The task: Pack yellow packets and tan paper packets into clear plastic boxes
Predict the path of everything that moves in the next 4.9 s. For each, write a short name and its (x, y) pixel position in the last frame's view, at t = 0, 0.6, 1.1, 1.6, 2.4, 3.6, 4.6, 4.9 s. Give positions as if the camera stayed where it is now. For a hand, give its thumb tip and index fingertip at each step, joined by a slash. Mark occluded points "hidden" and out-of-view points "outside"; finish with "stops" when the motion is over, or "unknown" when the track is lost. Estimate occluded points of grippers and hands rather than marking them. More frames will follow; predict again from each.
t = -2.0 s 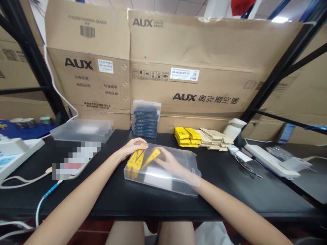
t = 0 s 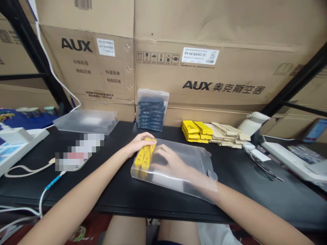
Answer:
clear plastic box: (173, 169) (171, 167) (168, 164) stops
right hand: (152, 167)/(149, 155) (155, 164)/(150, 150) (156, 167)/(148, 154) (156, 169)/(146, 156) (156, 170)/(143, 160) (157, 168)/(153, 145) stops

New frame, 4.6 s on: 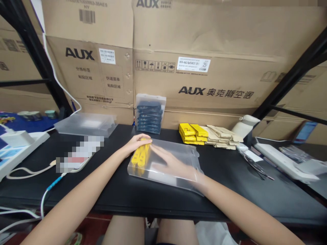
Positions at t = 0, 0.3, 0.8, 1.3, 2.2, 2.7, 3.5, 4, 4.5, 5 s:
clear plastic box: (165, 165) (164, 165) (162, 155) (161, 158) (160, 164) stops
yellow packet: (187, 129) (187, 129) (187, 129) (187, 129) (187, 128) (186, 129) (194, 122) (184, 126) (179, 130) (182, 131)
left hand: (153, 141)/(151, 138) (151, 143)/(151, 139) (146, 140)/(145, 137) (146, 141)/(144, 137) (146, 143)/(146, 139) stops
right hand: (156, 166)/(152, 147) (155, 165)/(151, 145) (196, 133)/(189, 134) (190, 137)/(186, 136) (190, 134)/(189, 135) (186, 136)/(186, 136) (203, 123)/(204, 125) (196, 123)/(190, 124) (189, 126)/(186, 125) (189, 126)/(185, 128)

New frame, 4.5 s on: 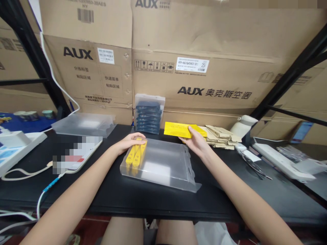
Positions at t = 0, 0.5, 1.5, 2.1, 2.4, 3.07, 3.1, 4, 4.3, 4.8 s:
clear plastic box: (158, 164) (159, 164) (159, 164) (159, 165) (159, 164) (159, 153) (158, 154) (166, 161) (167, 166) (172, 166)
yellow packet: (137, 156) (137, 156) (137, 156) (137, 156) (138, 156) (141, 151) (141, 151) (143, 157) (141, 159) (147, 161)
yellow packet: (178, 130) (181, 132) (176, 133) (173, 132) (188, 133) (201, 156) (200, 156) (170, 156) (165, 156) (169, 155)
left hand: (146, 143)/(145, 139) (146, 143)/(145, 139) (146, 143)/(145, 139) (146, 143)/(145, 139) (146, 143)/(146, 139) (146, 139)/(143, 136) (146, 139)/(143, 136) (151, 144)/(149, 140) (152, 145)/(150, 141) (155, 145)/(154, 142)
right hand: (188, 126)/(185, 125) (188, 126)/(184, 128) (184, 129)/(183, 134) (181, 134)/(179, 125) (196, 139)/(195, 127) (206, 152)/(204, 149) (204, 153)/(203, 150) (179, 161)/(172, 152) (170, 160)/(165, 153) (173, 154)/(171, 152)

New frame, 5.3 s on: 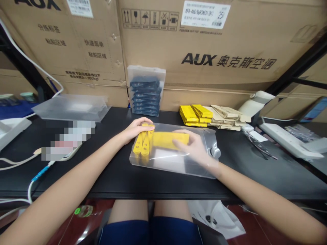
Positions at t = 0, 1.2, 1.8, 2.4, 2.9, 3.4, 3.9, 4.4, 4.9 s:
clear plastic box: (173, 150) (176, 152) (176, 152) (175, 152) (175, 152) (159, 142) (157, 145) stops
yellow packet: (146, 145) (146, 145) (145, 146) (147, 147) (147, 147) (135, 139) (133, 140) stops
yellow packet: (171, 140) (153, 147) (152, 148) (154, 148) (154, 148) (143, 139) (141, 140) stops
left hand: (155, 128)/(153, 124) (156, 129)/(155, 125) (157, 128)/(155, 125) (157, 128)/(155, 125) (157, 129)/(155, 126) (144, 124)/(142, 120) stops
right hand: (173, 140)/(174, 133) (163, 166)/(155, 146) (165, 166)/(156, 147) (162, 164)/(155, 153) (167, 159)/(160, 145) (188, 127)/(186, 128) (197, 119)/(195, 114) (196, 117)/(190, 111) (203, 115)/(199, 112)

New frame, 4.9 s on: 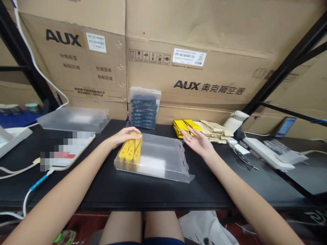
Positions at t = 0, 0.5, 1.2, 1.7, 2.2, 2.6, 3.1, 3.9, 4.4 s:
clear plastic box: (152, 157) (152, 157) (153, 157) (153, 157) (154, 158) (154, 158) (152, 171) (153, 171) (154, 162)
yellow packet: (130, 152) (130, 151) (131, 152) (131, 151) (131, 152) (130, 152) (126, 158) (126, 157) (130, 154)
yellow packet: (137, 152) (137, 152) (138, 153) (138, 152) (138, 153) (138, 153) (134, 160) (135, 159) (137, 155)
yellow packet: (181, 126) (181, 126) (182, 125) (182, 124) (183, 125) (183, 124) (184, 123) (180, 136) (175, 133)
right hand: (192, 130)/(189, 127) (192, 129)/(187, 126) (187, 126)/(187, 122) (186, 121)/(186, 120) (181, 121)/(182, 122) (182, 130)/(185, 131) (185, 134)/(181, 132) (190, 133)/(186, 133) (184, 132)/(185, 132)

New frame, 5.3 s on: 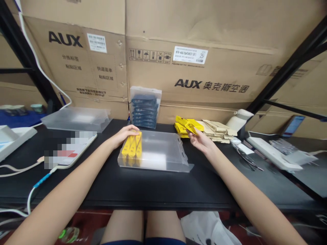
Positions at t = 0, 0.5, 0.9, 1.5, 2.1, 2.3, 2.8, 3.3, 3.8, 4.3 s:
yellow packet: (186, 125) (184, 132) (184, 134) (182, 131) (186, 125) (184, 125) (182, 127) (191, 135) (195, 142) (192, 157)
right hand: (190, 127)/(190, 126) (188, 132)/(186, 128) (187, 129)/(185, 127) (186, 129)/(185, 128) (188, 130)/(190, 122) (190, 128)/(191, 123) (188, 130)/(190, 126) (188, 130)/(188, 129) (189, 137)/(187, 134) (183, 150)/(180, 149)

